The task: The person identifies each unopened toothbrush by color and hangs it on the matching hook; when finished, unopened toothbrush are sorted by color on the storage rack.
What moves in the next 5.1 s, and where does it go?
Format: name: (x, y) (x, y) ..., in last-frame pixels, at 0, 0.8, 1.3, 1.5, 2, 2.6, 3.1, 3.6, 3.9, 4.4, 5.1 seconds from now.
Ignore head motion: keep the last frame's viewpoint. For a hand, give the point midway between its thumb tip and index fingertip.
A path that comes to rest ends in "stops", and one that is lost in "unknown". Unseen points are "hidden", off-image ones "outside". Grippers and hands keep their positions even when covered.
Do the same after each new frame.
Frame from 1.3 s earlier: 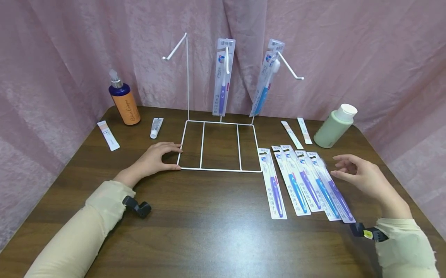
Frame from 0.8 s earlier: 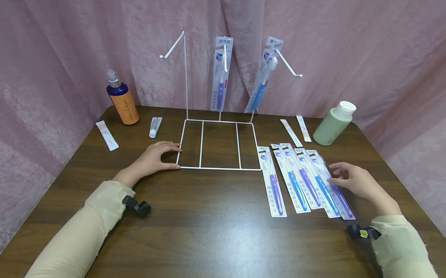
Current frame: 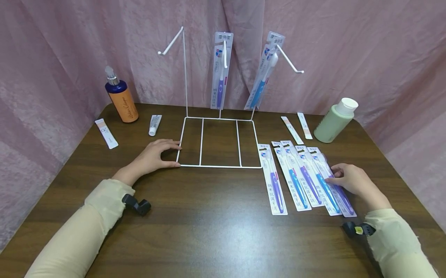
packaged purple toothbrush: (335, 183) (339, 183) (340, 183) (339, 182) (345, 170) (350, 147) (345, 123) (315, 107) (285, 108) (251, 104) (234, 107)
right hand: (326, 175) (331, 176) (332, 176) (333, 175) (341, 163) (349, 142) (346, 125) (317, 113) (288, 114) (255, 109) (237, 110)

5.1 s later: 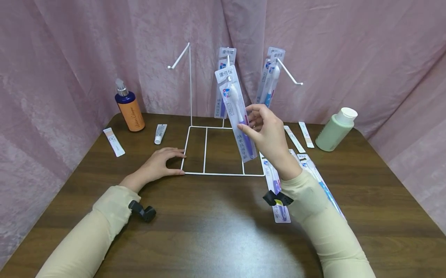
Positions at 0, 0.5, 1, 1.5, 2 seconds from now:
packaged purple toothbrush: (237, 115) (231, 107) (229, 97) (228, 91) (226, 89)
right hand: (240, 119) (234, 111) (230, 101) (229, 95) (226, 94)

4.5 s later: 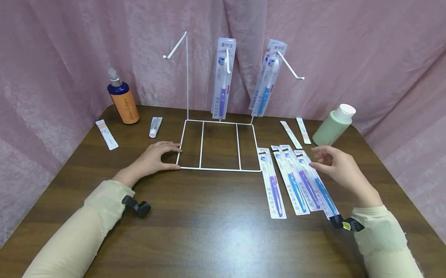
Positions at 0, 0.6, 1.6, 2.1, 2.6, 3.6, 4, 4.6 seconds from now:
packaged blue toothbrush: (318, 184) (318, 184) (320, 183) (321, 183) (323, 183) (338, 163) (334, 140) (320, 116)
right hand: (308, 158) (310, 171) (309, 172) (309, 172) (311, 172) (331, 150) (331, 129) (320, 109)

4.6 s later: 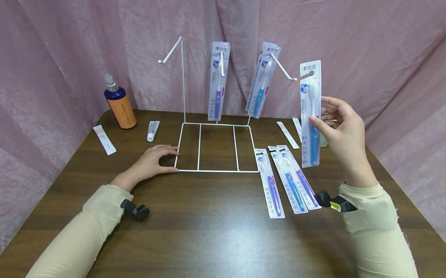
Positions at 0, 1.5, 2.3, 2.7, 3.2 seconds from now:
packaged blue toothbrush: (311, 114) (280, 107) (270, 92) (269, 89) (263, 85)
right hand: (313, 109) (281, 101) (272, 88) (270, 85) (277, 84)

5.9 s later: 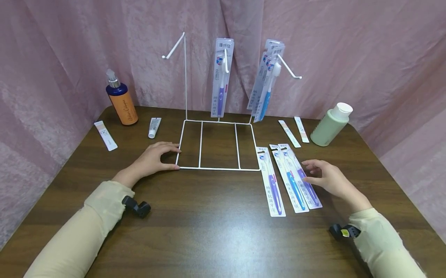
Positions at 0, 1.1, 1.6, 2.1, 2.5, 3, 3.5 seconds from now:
packaged purple toothbrush: (300, 175) (302, 175) (302, 173) (305, 172) (311, 165) (320, 147) (328, 127)
right hand: (300, 172) (296, 172) (298, 170) (300, 167) (307, 161) (319, 145) (328, 129)

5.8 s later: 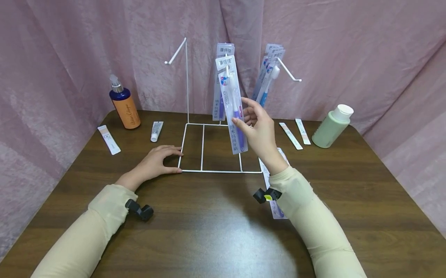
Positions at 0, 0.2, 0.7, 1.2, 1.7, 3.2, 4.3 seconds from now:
packaged purple toothbrush: (233, 106) (230, 101) (225, 92) (225, 88) stops
right hand: (235, 109) (232, 105) (226, 98) (225, 97) (231, 98) (279, 146) (287, 174)

